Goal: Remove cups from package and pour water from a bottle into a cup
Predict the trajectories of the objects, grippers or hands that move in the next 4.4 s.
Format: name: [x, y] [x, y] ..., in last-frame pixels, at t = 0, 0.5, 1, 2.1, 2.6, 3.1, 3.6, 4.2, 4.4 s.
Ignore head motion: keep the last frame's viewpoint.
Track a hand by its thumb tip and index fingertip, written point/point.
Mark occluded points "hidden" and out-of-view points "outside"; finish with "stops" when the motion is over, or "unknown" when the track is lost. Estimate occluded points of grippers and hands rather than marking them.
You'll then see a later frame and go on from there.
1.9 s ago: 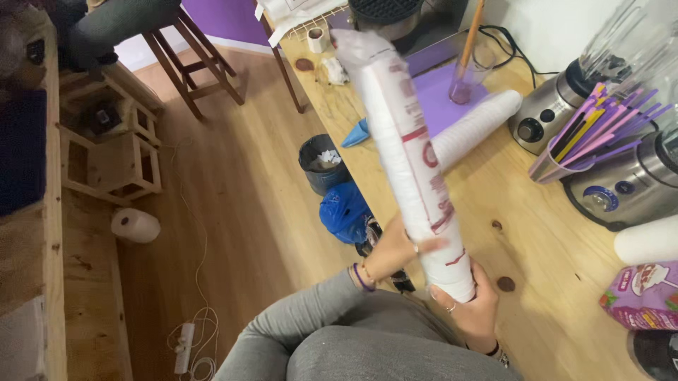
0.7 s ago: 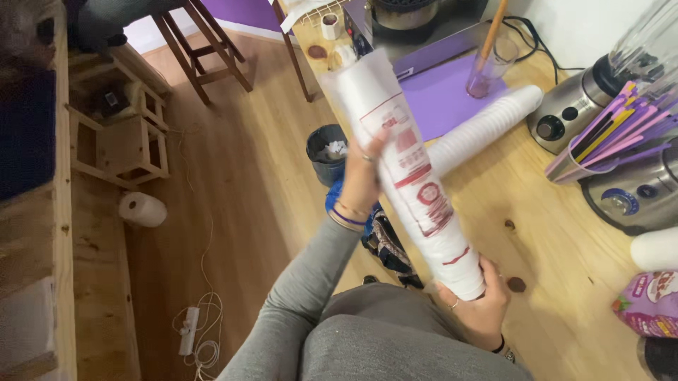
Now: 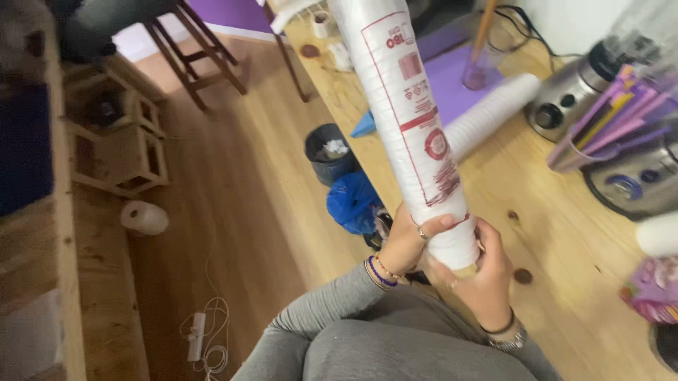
sleeve of white cups in red-printed plastic: [413, 127] [441, 139] [509, 226] [508, 203] [516, 206] [558, 195] [521, 183] [490, 172] [429, 164]
left hand: [455, 221]/[449, 198] [464, 278]/[446, 214] [489, 347]/[467, 324] [501, 315]/[493, 309] [513, 278]/[530, 281] outside [581, 146]/[550, 139] [501, 185]/[486, 174] [409, 136]/[388, 150]
right hand: [434, 264]/[475, 225] [434, 277]/[477, 226] [502, 339]/[523, 314] [489, 287]/[535, 250] [522, 325]/[532, 256] [654, 108]/outside [599, 112]/[619, 115] [501, 205]/[534, 146] [480, 246]/[488, 179]

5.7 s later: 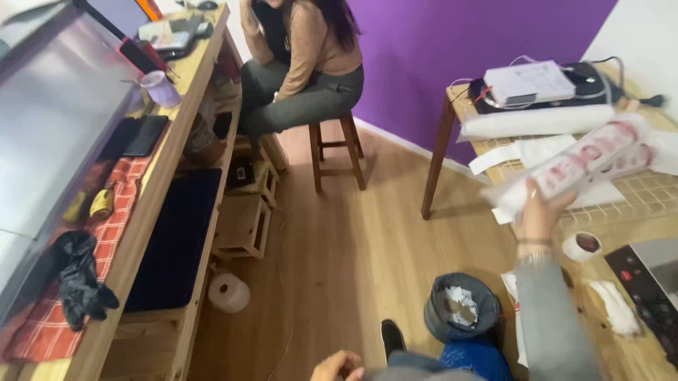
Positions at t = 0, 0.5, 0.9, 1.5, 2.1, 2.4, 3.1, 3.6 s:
sleeve of white cups in red-printed plastic: [572, 164] [539, 159] hidden hidden hidden hidden hidden hidden
purple mate cup with metal straw: [160, 89] [160, 89] [160, 89] [160, 89] [160, 89] [159, 94] [217, 144] [278, 256]
left hand: [364, 375]/[359, 369] [337, 242]/[330, 235] [279, 178]/[269, 174] [212, 156]/[206, 156] [174, 89]/[136, 93] [177, 93]/[147, 104] [228, 134]/[205, 149] [263, 222]/[267, 262]
right hand: [532, 181]/[576, 185] [535, 150]/[549, 161] [415, 127]/[415, 114] [192, 98]/[175, 80] [176, 85]/[163, 77] [189, 94]/[188, 100] [195, 99]/[193, 106] [293, 244]/[280, 275]

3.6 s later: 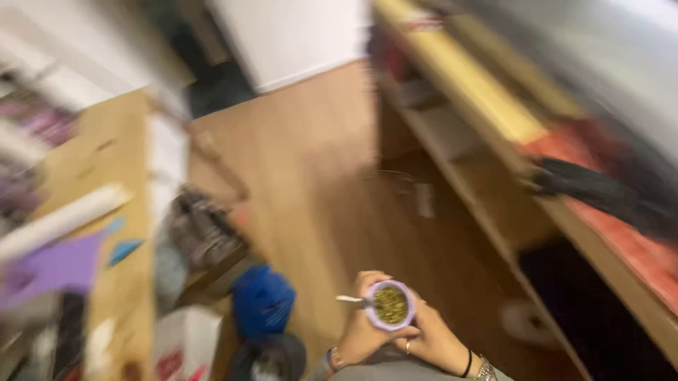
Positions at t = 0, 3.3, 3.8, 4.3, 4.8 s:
purple mate cup with metal straw: [390, 306] [88, 138] stops
black steel thermos with stickers: hidden [32, 118] [44, 93] [54, 105] [56, 108]
right hand: [395, 343]/[389, 295] [35, 129]/[18, 103] [60, 107]/[37, 75] [63, 108]/[47, 90] [50, 99]/[51, 98]

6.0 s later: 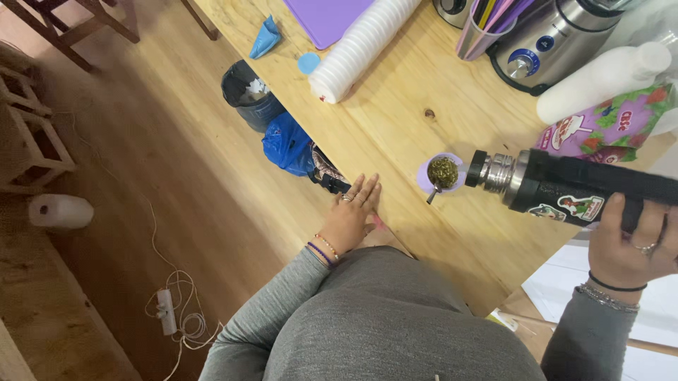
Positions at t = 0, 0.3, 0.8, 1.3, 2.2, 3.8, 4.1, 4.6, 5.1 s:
purple mate cup with metal straw: [441, 174] [441, 174] [441, 174] [441, 174] [467, 191] outside outside [537, 376] [444, 210]
black steel thermos with stickers: [583, 192] [583, 185] [582, 198] [586, 202] [557, 209] [627, 186] stops
left hand: [373, 233]/[381, 190] [372, 234]/[381, 190] [370, 232]/[379, 188] [419, 207]/[421, 154] [473, 224]/[468, 154] outside/[542, 355] outside/[542, 346] outside/[512, 306] [452, 242]/[442, 184]
right hand: [620, 205]/[621, 200] [614, 197]/[616, 193] [622, 212]/[618, 205] [598, 214]/[603, 205] [538, 238]/[607, 219] [610, 171]/[645, 189] [585, 224]/[655, 240] [524, 233]/[540, 225] [509, 226]/[518, 220]

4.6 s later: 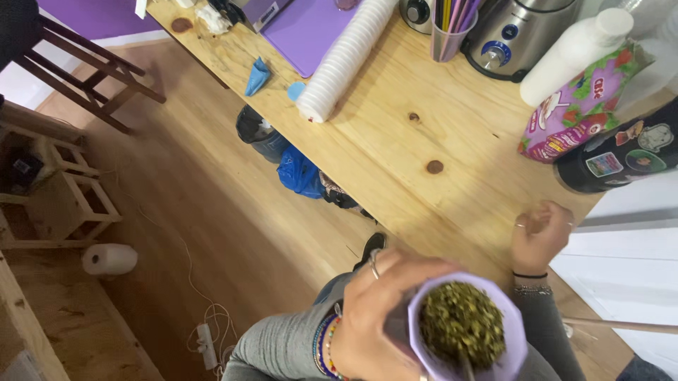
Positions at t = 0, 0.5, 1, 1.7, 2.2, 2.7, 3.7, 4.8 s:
purple mate cup with metal straw: [463, 328] [420, 204] [398, 175] [393, 169] [391, 168] [392, 164] [384, 181] [385, 255]
purple CBSé yerba mate bag: [577, 108] [577, 108] [577, 108] [573, 108] [565, 111] [568, 108] [524, 144] [522, 142]
left hand: outside/[449, 271] [436, 234]/[413, 179] [403, 199]/[390, 151] [390, 194]/[396, 155] [387, 193]/[394, 156] [400, 194]/[395, 147] [385, 230]/[376, 153] [348, 288]/[380, 225]
right hand: [528, 221]/[542, 210] [513, 217]/[522, 209] [517, 210]/[530, 204] [524, 143]/[568, 149] [524, 151]/[559, 158] [521, 145]/[551, 157] [488, 182]/[523, 169] [487, 183]/[509, 167]

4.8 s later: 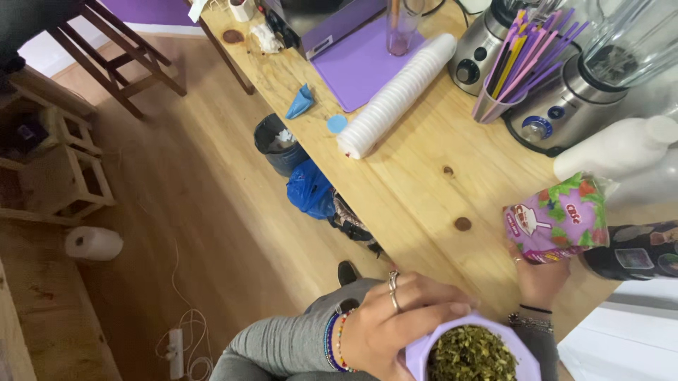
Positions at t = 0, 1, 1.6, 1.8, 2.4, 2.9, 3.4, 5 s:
purple mate cup with metal straw: [471, 355] [485, 357] [488, 357] [478, 348] [414, 264] [433, 251] [441, 262] [442, 277]
purple CBSé yerba mate bag: [557, 220] [556, 219] [557, 218] [557, 218] [549, 233] [569, 259] [560, 286] [584, 284]
left hand: outside/[461, 315] [459, 363]/[476, 316] [459, 369]/[481, 320] outside/[471, 307] [426, 305]/[414, 240] [439, 278]/[431, 233] [440, 295]/[444, 244] [446, 311]/[450, 259]
right hand: [510, 248]/[534, 237] [511, 247]/[538, 236] [510, 247]/[541, 240] [512, 249]/[552, 237] [523, 261]/[556, 244] [548, 282]/[566, 270] [596, 313]/[645, 293] outside

